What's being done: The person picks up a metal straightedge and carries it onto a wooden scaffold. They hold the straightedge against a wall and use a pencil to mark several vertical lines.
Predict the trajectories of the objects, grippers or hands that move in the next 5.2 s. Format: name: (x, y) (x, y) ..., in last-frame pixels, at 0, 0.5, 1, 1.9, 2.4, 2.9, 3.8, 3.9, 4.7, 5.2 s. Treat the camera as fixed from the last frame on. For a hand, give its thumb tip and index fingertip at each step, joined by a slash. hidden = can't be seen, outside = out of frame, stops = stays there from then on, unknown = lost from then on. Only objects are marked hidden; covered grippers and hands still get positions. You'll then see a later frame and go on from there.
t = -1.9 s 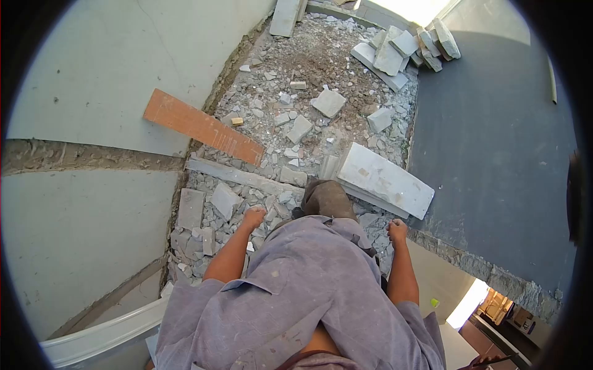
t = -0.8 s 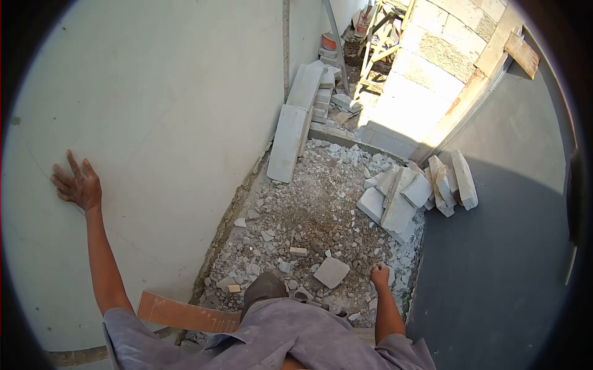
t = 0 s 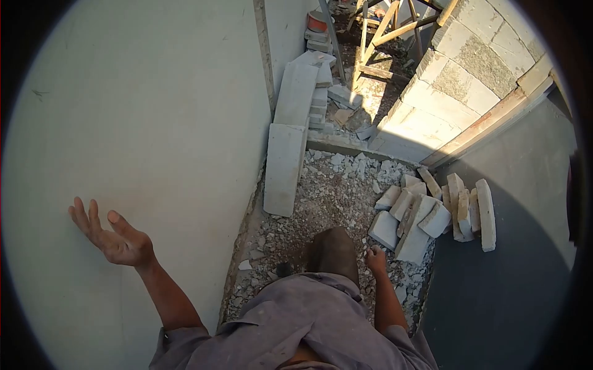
metal straightedge channel: (333, 37) (333, 37) (333, 37) (333, 37) outside outside outside outside (436, 2) outside
short dark pencil: (373, 251) (386, 212) (392, 63) outside stops
left hand: (109, 213)/(93, 198) (172, 57)/(154, 51) (279, 2)/outside outside outside outside outside outside outside outside
right hand: (368, 249)/(368, 253) (383, 210)/(382, 213) (387, 59)/(389, 64) outside outside stops

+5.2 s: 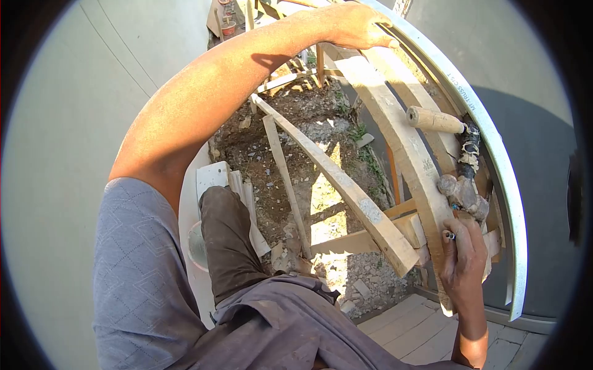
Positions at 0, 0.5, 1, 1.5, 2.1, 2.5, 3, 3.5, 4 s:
metal straightedge channel: (419, 44) (393, 27) stops
short dark pencil: (450, 236) (451, 191) (445, 141) (432, 92) (412, 73) (412, 95) (412, 103) hidden hidden
claw hammer with reddish handle: hidden hidden (313, 5) (313, 5) (312, 6) outside outside stops
left hand: (391, 73)/(384, 42) (367, 57)/(370, 45) (366, 51)/(374, 41) (367, 52)/(374, 42) (310, 11)/(316, 5) outside outside (316, 6)/(324, 2) (315, 8)/(322, 5)
right hand: (447, 240)/(447, 225) (440, 231)/(444, 218) (431, 235)/(437, 215) (425, 93)/(426, 88) (411, 70)/(414, 77) (409, 92)/(415, 98) (405, 100)/(411, 106) (400, 89)/(401, 95) (395, 106)/(396, 110)

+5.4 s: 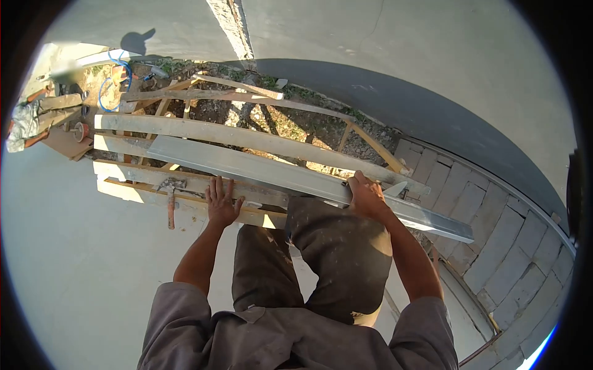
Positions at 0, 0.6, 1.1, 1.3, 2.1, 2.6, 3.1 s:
metal straightedge channel: (310, 182) (308, 146) (60, 204) hidden hidden hidden hidden
short dark pencil: (347, 183) (409, 152) (462, 248) (526, 314) hidden hidden hidden
left hand: (242, 199)/(231, 181) (256, 135)/(274, 127) outside/(329, 291) unknown
right hand: (349, 208)/(353, 187) (410, 191)/(411, 154) (445, 312)/(457, 247) outside/(459, 368) unknown

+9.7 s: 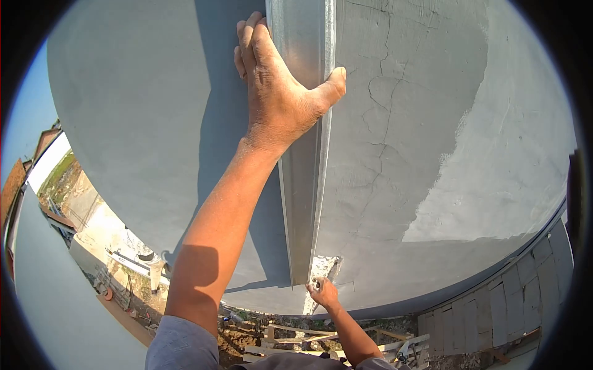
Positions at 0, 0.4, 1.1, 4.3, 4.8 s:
metal straightedge channel: (304, 69) (304, 36) (300, 6) hidden (317, 183)
short dark pencil: (316, 285) (439, 80) hidden hidden (334, 285)
right hand: (309, 286)/(314, 281) (416, 71)/(408, 68) unknown

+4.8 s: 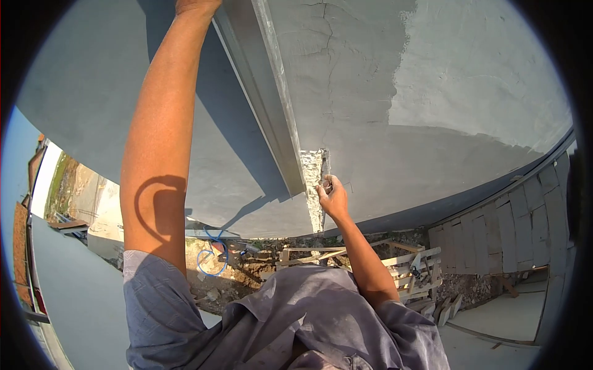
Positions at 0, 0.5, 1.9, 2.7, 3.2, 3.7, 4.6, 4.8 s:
metal straightedge channel: (254, 51) (307, 48) outside outside (305, 13) hidden hidden outside
short dark pencil: (325, 182) (330, 176) (332, 181) (345, 159) (356, 138) hidden hidden hidden

